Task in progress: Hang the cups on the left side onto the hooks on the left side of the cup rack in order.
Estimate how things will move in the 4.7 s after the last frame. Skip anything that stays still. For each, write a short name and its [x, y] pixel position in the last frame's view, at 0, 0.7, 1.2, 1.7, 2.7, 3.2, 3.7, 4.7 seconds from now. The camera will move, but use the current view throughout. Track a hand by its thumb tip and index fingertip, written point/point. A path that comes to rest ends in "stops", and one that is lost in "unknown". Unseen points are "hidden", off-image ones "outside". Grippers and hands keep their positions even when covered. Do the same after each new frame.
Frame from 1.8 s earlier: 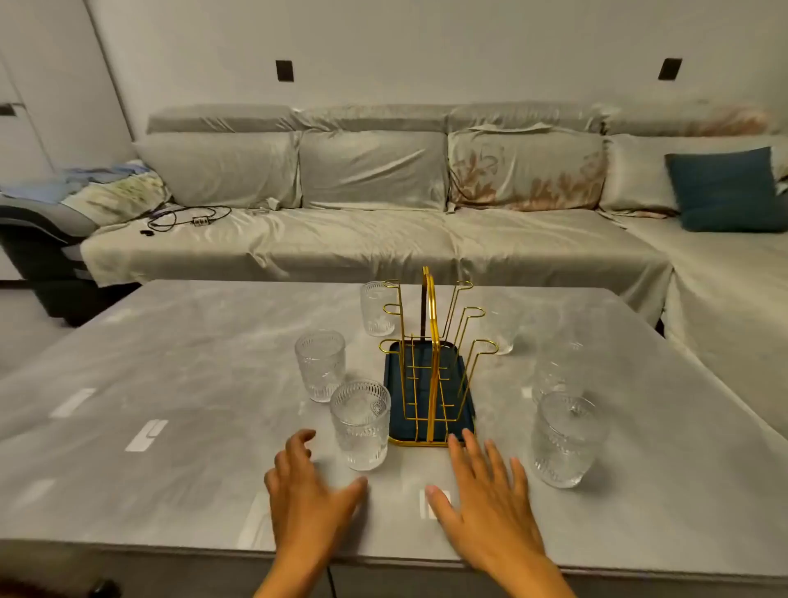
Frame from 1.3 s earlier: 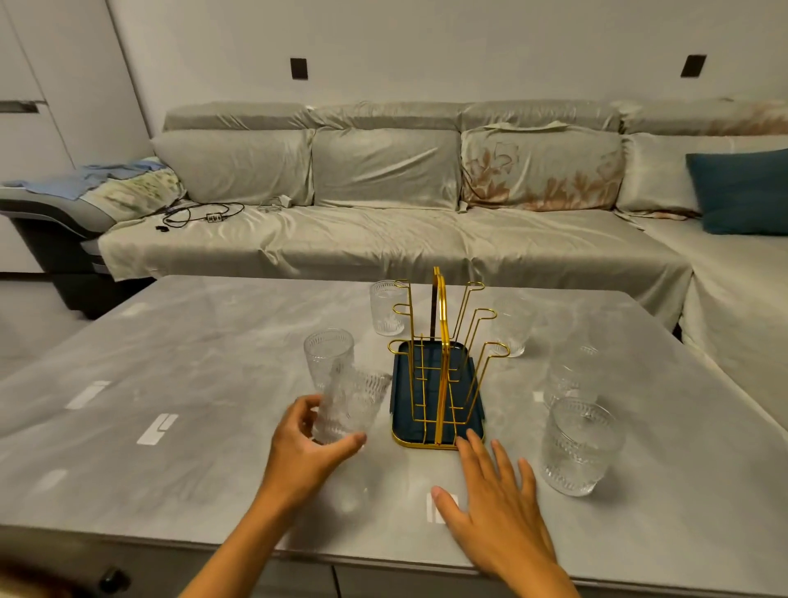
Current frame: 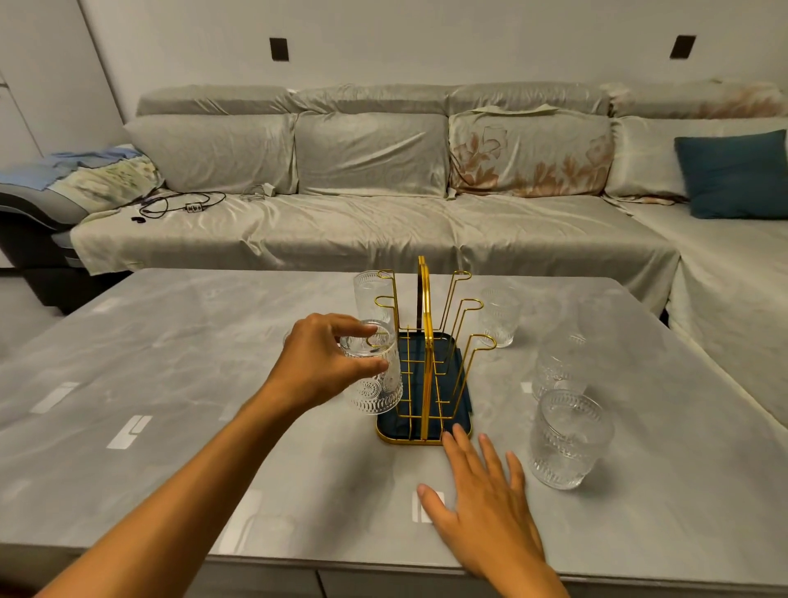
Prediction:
ribbed clear glass cup: hidden [311, 358] [309, 287] [372, 283] [380, 318] stops
ribbed clear glass cup: [373, 296] [373, 296] [373, 296] hidden hidden [372, 286] [334, 294] [371, 248]
left hand: [387, 361]/[373, 327] [335, 383]/[290, 349] [321, 321]/[289, 282] [391, 274]/[369, 240] [392, 287]/[381, 269] [369, 299]/[374, 302] [349, 307]/[322, 289] [387, 247]/[356, 210]
right hand: [422, 482]/[447, 422] [417, 478]/[444, 421] [415, 477]/[444, 421] [412, 479]/[443, 421] [411, 479]/[449, 417] [448, 460]/[460, 439] [413, 468]/[441, 448] [414, 458]/[438, 456]

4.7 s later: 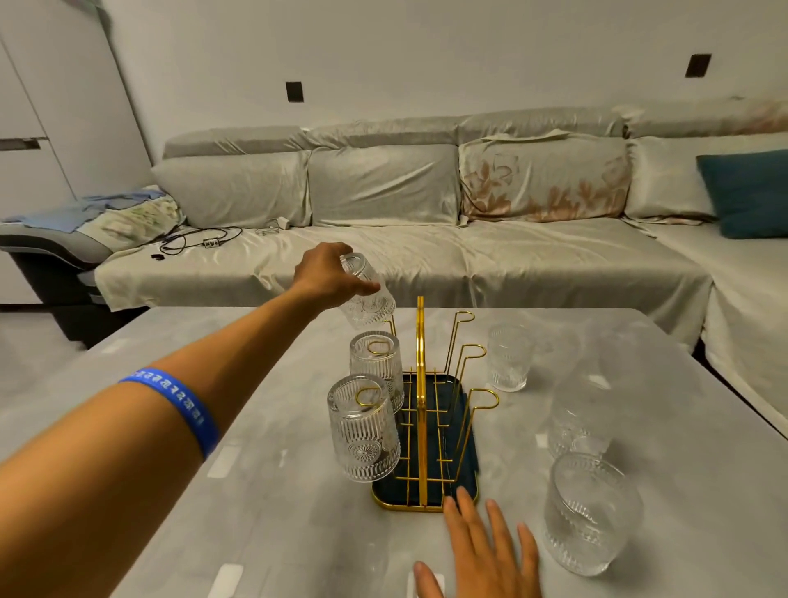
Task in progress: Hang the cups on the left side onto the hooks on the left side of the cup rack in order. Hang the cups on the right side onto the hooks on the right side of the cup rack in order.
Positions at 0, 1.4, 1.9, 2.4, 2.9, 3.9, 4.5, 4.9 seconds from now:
ribbed clear glass cup: [366, 291] [377, 321] stops
ribbed clear glass cup: [590, 513] [590, 513] [590, 513] [580, 479] [522, 384] [483, 430] stops
ribbed clear glass cup: [581, 422] [581, 422] [581, 422] [581, 422] [581, 422] hidden [583, 422] [572, 325]
left hand: [382, 290]/[350, 251] [314, 374]/[304, 358] [330, 498]/[322, 456] [375, 512]/[334, 452] [345, 520]/[332, 459] stops
right hand: [408, 534]/[441, 523] [412, 548]/[435, 509] [559, 562]/[632, 534] [552, 506]/[607, 437] [493, 359]/[522, 332] [459, 431]/[486, 384] [548, 444]/[599, 412] [566, 327]/[615, 295]

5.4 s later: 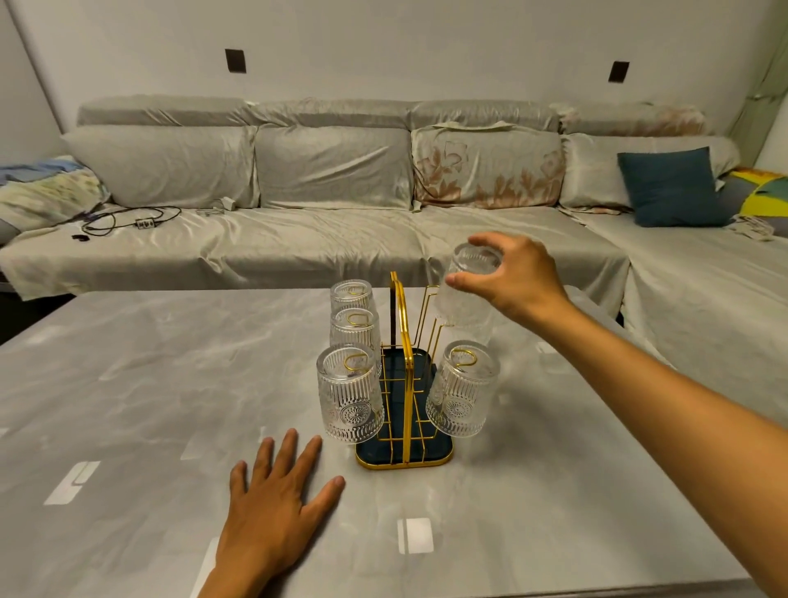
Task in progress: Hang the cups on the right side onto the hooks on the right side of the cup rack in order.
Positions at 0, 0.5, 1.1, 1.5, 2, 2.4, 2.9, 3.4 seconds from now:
ribbed clear glass cup: [465, 287] [448, 326] [448, 334] stops
ribbed clear glass cup: hidden hidden hidden hidden [485, 333] [496, 275] [444, 259] [433, 306]
left hand: [337, 475]/[314, 426] [337, 477]/[315, 425] [335, 478]/[313, 427] [320, 462]/[292, 425] stops
right hand: [444, 280]/[467, 240] [430, 324]/[446, 286] [447, 296]/[457, 292] [478, 352]/[513, 330] [457, 342]/[482, 331] [488, 269]/[516, 266] [426, 241]/[453, 225] [417, 304]/[430, 279]

